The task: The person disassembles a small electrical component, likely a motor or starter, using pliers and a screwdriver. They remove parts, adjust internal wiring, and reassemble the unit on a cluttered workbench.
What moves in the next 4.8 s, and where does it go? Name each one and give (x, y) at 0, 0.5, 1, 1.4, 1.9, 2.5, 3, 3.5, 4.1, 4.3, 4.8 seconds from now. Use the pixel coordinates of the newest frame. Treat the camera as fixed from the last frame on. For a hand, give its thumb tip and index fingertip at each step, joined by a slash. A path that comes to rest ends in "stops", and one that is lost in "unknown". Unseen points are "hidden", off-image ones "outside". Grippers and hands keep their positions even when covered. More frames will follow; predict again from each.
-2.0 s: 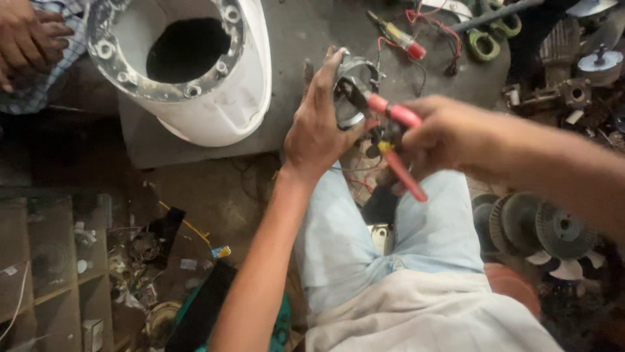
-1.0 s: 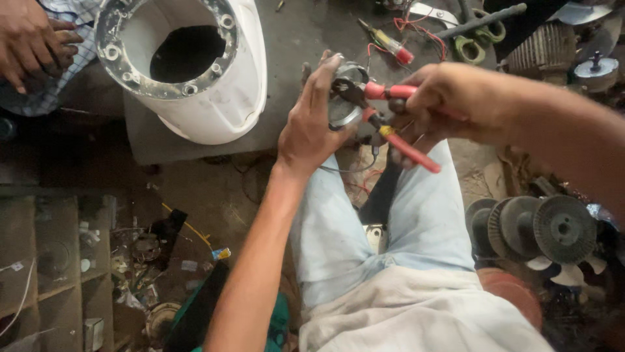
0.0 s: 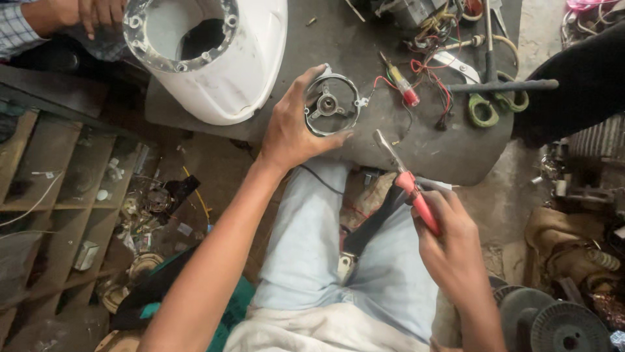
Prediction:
round metal motor end bracket: (331, 105) (325, 101) (324, 99) (321, 100) (326, 117) (311, 120) (315, 120) (321, 122) (321, 119) (323, 120) (314, 116)
red-handled pliers: (408, 184) (396, 128) (394, 125) (396, 118) stops
tester screwdriver with red cap: (400, 82) (400, 82) (400, 82) (392, 80) (384, 142) (352, 145) (347, 152) (341, 150) (342, 149) (339, 148) (331, 141)
left hand: (349, 135)/(320, 65) (347, 128)/(309, 63) (345, 129)/(312, 59) (338, 130)/(319, 60) (315, 150)/(343, 80) (306, 79)/(337, 75) (289, 71)/(336, 90) (302, 80)/(338, 94) (298, 79)/(337, 91) (302, 76)/(335, 88) (329, 58)/(321, 71)
right hand: (419, 218)/(419, 200) (397, 154)/(410, 138) (401, 81)/(412, 70) (393, 97)/(390, 71) (381, 150)/(387, 133) (345, 152)/(356, 139) (337, 150)/(345, 141) (341, 154)/(342, 149) (348, 146)/(344, 152) (344, 148)/(343, 149) (335, 140)/(352, 111)

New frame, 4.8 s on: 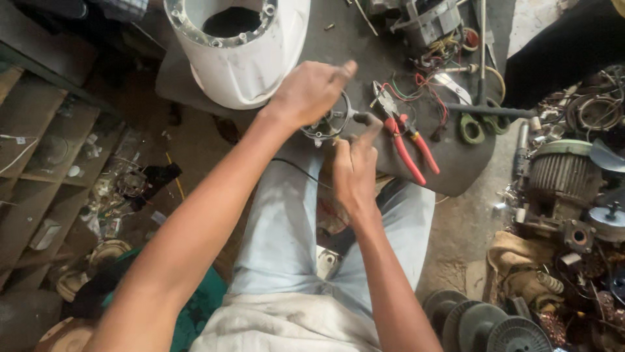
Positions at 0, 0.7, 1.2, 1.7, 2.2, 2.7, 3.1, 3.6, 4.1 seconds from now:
round metal motor end bracket: (325, 114) (324, 111) (325, 111) (328, 116) (338, 122) (338, 123) (337, 123) (341, 124) (346, 123)
tester screwdriver with red cap: (337, 140) (344, 136) (342, 137) (348, 145) (379, 158) (353, 126) (348, 125) (354, 128) (376, 144)
left hand: (348, 64)/(336, 76) (340, 58)/(322, 89) (342, 60)/(325, 90) (337, 82)/(336, 77) (347, 93)/(338, 86) (349, 95)/(340, 85) (351, 95)/(342, 85) (354, 93)/(343, 93) (352, 87)/(344, 93)
right hand: (344, 138)/(362, 114) (349, 138)/(359, 123) (337, 139)/(342, 120) (342, 145)/(350, 136) (374, 161)/(386, 153) (359, 136)/(353, 124) (353, 133)/(352, 122) (358, 136)/(362, 124) (369, 145)/(384, 134)

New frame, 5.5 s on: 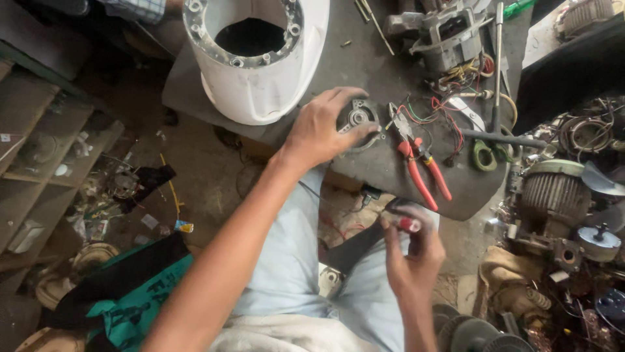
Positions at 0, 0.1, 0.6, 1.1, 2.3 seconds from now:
tester screwdriver with red cap: (400, 224) (405, 196) (375, 115) (385, 109) (407, 98)
right hand: (387, 221)/(406, 205) (399, 202)/(433, 182) (383, 119)/(385, 85) (388, 115)/(400, 83) (399, 111)/(419, 76)

